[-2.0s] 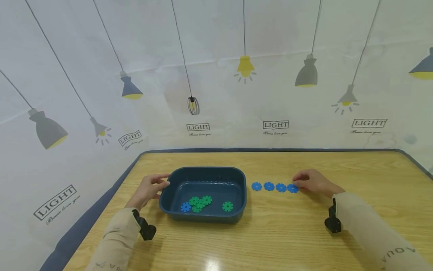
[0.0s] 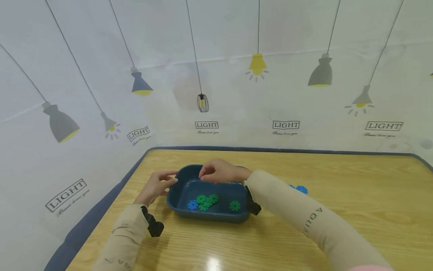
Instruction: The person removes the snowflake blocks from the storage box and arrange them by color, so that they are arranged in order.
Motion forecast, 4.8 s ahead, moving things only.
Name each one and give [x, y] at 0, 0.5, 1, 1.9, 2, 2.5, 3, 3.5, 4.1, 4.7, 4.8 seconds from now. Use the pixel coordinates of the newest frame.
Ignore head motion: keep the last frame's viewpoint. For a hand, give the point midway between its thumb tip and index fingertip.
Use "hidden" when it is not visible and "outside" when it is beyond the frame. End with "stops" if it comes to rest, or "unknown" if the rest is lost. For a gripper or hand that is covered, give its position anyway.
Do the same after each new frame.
blue snowflake block: [193, 205] [193, 205] [193, 205] [193, 205] [193, 205] [192, 205] [194, 201] [198, 194] [195, 182] [216, 181] [226, 181]
right hand: [202, 177] [198, 172] [197, 178] [193, 197] [193, 199] [194, 201] [197, 197] [200, 189] [196, 177] [216, 176] [225, 176]

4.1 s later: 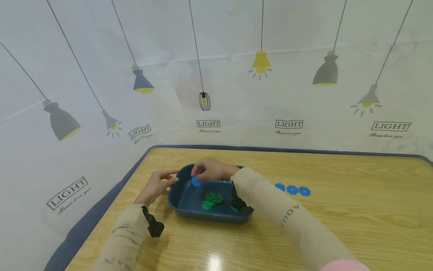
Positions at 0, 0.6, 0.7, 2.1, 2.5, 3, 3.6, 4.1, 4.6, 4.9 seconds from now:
blue snowflake block: [196, 181] [218, 181] [228, 181] [320, 186] [320, 192] stops
right hand: [197, 177] [217, 176] [227, 176] [314, 179] [314, 185] [312, 186] [313, 186] [313, 180] [288, 175] [267, 178]

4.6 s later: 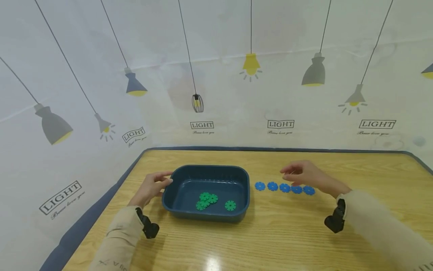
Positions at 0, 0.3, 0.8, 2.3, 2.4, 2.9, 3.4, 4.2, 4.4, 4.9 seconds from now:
green snowflake block: [204, 196] [204, 196] [204, 196] [204, 196] [204, 196] [206, 197] [209, 196] [227, 187] [236, 182] [261, 186]
right hand: [279, 173] [259, 177] [229, 177] [203, 193] [204, 194] [205, 196] [208, 194] [224, 182] [234, 176] [259, 181]

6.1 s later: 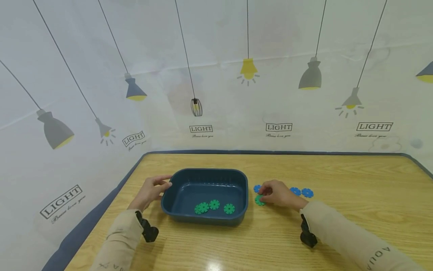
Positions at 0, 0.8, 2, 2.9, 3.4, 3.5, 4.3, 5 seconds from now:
right hand: [258, 194] [258, 194] [226, 185] [209, 195] [211, 198] stops

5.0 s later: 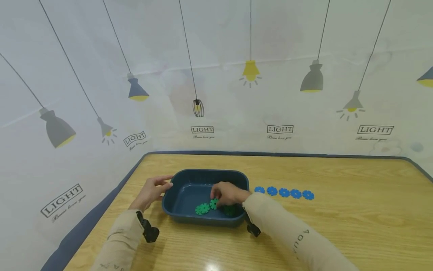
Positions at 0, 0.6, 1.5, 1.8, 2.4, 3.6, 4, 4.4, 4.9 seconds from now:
green snowflake block: [214, 204] [213, 201] [254, 185] [264, 190] [275, 202] stops
right hand: [216, 200] [213, 195] [253, 181] [262, 186] [273, 195] [273, 191] [268, 185] [248, 189] [223, 192]

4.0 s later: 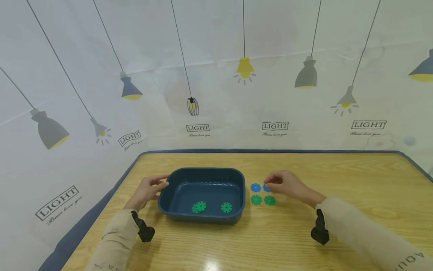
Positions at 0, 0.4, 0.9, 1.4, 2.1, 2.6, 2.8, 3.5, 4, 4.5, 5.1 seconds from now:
green snowflake block: [201, 205] [201, 205] [201, 205] [201, 205] [201, 205] [200, 205] [200, 205] [202, 205] [206, 203] [213, 199] [246, 190]
right hand: [264, 182] [244, 186] [219, 190] [204, 191] [202, 199] [202, 201] [203, 201] [204, 201] [206, 197] [213, 193] [245, 183]

